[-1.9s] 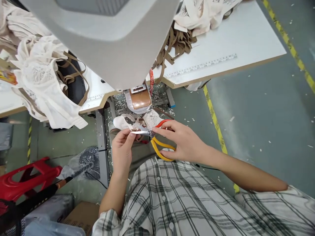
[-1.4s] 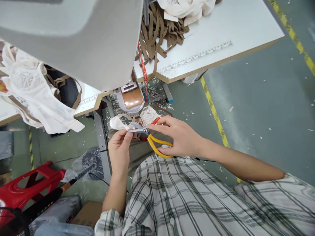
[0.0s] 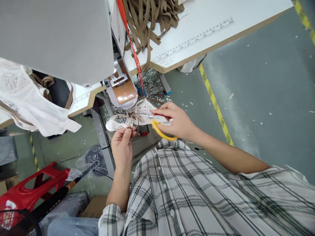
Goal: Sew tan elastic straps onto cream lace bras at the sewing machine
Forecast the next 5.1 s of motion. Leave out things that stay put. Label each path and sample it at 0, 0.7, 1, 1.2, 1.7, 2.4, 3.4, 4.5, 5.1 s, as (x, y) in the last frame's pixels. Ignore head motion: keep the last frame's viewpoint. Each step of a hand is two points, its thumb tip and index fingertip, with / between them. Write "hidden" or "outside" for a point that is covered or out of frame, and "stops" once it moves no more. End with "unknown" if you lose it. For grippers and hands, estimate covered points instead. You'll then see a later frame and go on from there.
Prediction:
scissors with red and yellow handles: (156, 121) (152, 128) (153, 124) (170, 108) (194, 12) (198, 13) stops
cream lace bra with tan straps: (137, 117) (136, 117) (136, 115) (138, 117) (140, 115) (129, 119) (134, 120) (139, 123) (142, 121)
small black thread snips on a red cord: hidden hidden hidden hidden hidden hidden hidden (223, 97) (166, 125)
left hand: (131, 129)/(129, 130) (130, 128)/(130, 126) (132, 130)/(131, 128) (128, 129)/(128, 129) (114, 127)/(113, 127) (124, 130)/(124, 128) (122, 130)/(124, 128) (121, 134)/(119, 131) (110, 138)/(109, 143)
right hand: (155, 125)/(149, 113) (153, 133)/(146, 120) (154, 126)/(149, 114) (168, 112)/(164, 100) (193, 20)/(194, 14) (133, 125)/(134, 128) (147, 106)/(153, 114) (215, 75)/(210, 84) (161, 126)/(158, 129)

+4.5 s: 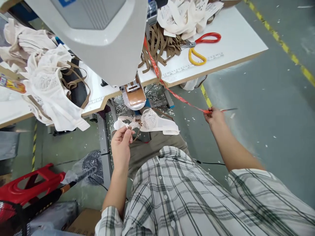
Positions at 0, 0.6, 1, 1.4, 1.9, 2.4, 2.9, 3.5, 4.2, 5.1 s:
cream lace bra with tan straps: (146, 123) (147, 123) (147, 137) (150, 119) (148, 120) (146, 124) (146, 124) (142, 127) (147, 127) (163, 135)
small black thread snips on a red cord: (220, 111) (169, 128) (154, 131) (145, 128) (145, 127) (158, 117) (177, 111) (156, 121) hidden hidden
left hand: (131, 130)/(128, 128) (117, 137)/(115, 141) (119, 126)/(118, 124) (134, 126)/(134, 122) (136, 127)/(136, 123) (137, 126)/(137, 124) (132, 124)/(133, 124) (131, 125)/(132, 123) (141, 128)/(140, 124) (160, 111)/(159, 126)
right hand: (212, 92)/(209, 99) (164, 127)/(161, 131) (151, 133)/(149, 135) (143, 131)/(138, 127) (142, 129)/(141, 132) (155, 119)/(152, 119) (173, 107)/(177, 111) (148, 127)/(150, 124) (149, 131)/(146, 116) (158, 99)/(154, 103)

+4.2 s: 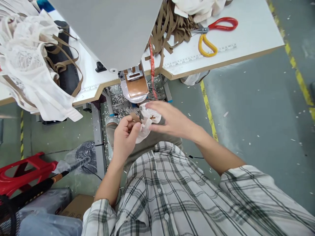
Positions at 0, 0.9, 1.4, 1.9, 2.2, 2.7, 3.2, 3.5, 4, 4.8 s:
cream lace bra with tan straps: (146, 123) (170, 137) (140, 103) (136, 101) (136, 100) (137, 99) (141, 98) (141, 97) (139, 99) (146, 109)
left hand: (139, 124)/(138, 119) (169, 107)/(164, 125) (129, 97)/(134, 88) (121, 92)/(126, 87) (120, 92)/(126, 86) (121, 90)/(127, 86) (122, 89)/(127, 84) (122, 89)/(125, 84) (119, 90)/(123, 83) (135, 103)/(137, 97)
right hand: (148, 127)/(145, 111) (168, 92)/(161, 96) (136, 61)/(136, 65) (133, 58)/(134, 63) (133, 58)/(135, 62) (134, 57)/(136, 62) (134, 57)/(136, 60) (134, 56)/(134, 59) (147, 71)/(151, 75) (149, 93)/(149, 93)

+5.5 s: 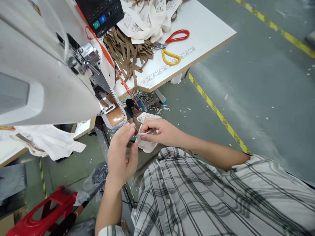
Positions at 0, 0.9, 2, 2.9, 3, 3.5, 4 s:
cream lace bra with tan straps: (147, 135) (141, 140) (143, 153) (143, 145) (143, 145) (141, 148) (139, 145)
left hand: (134, 144)/(135, 129) (133, 152)/(135, 159) (129, 143)/(132, 147) (126, 142)/(129, 145) (126, 142)/(129, 145) (127, 142)/(130, 144) (135, 158)/(138, 155)
right hand: (140, 137)/(142, 137) (143, 145)/(147, 150) (136, 154)/(139, 152) (145, 124)/(146, 129) (144, 126)/(145, 132) (135, 151)/(137, 147) (141, 144)/(144, 148)

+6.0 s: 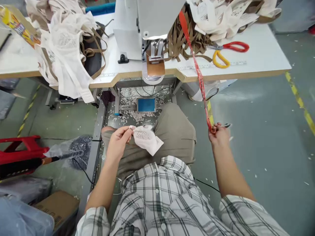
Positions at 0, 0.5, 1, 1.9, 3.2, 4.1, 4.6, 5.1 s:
cream lace bra with tan straps: (146, 139) (155, 127) (153, 130) (156, 130) (156, 131) (156, 131) (155, 133) (154, 136)
small black thread snips on a red cord: (222, 127) (159, 127) (154, 130) (156, 130) (153, 131) (153, 132) (156, 128) (155, 131)
left hand: (131, 130)/(133, 128) (148, 126)/(150, 125) (146, 130)/(149, 128) (148, 130)/(151, 128) (149, 132)/(150, 133) (150, 133)/(151, 133) (149, 132)/(149, 131) (148, 134)/(147, 131)
right hand: (221, 117)/(221, 118) (163, 125)/(160, 135) (156, 127)/(156, 138) (156, 126)/(160, 137) (153, 129)/(159, 136) (151, 130)/(155, 137) (156, 128)/(155, 134) (150, 133)/(150, 130)

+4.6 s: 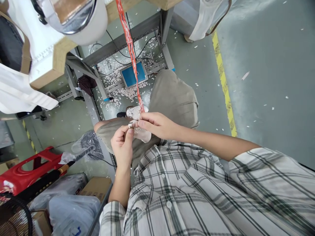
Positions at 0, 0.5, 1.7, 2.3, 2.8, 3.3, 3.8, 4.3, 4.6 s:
cream lace bra with tan straps: (139, 127) (142, 129) (135, 116) (137, 118) (141, 123) (138, 119) (142, 122) (139, 120) (139, 118)
small black thread snips on a red cord: (138, 121) (141, 121) (141, 123) (142, 122) (160, 101) (144, 122) (144, 115) (145, 117) (140, 118)
left hand: (131, 129)/(132, 125) (132, 130)/(129, 126) (127, 122)/(130, 123) (131, 123)/(133, 125) (130, 123)/(133, 127) (135, 125)/(136, 125) (135, 120)/(139, 125) (127, 118)/(132, 124) (132, 119)/(136, 124)
right hand: (137, 124)/(141, 128) (135, 127)/(135, 122) (135, 127)/(141, 134) (137, 125)/(145, 133) (146, 111)/(151, 115) (141, 123)/(147, 125) (142, 121)/(148, 120) (139, 120)/(148, 121) (140, 120)/(146, 120)

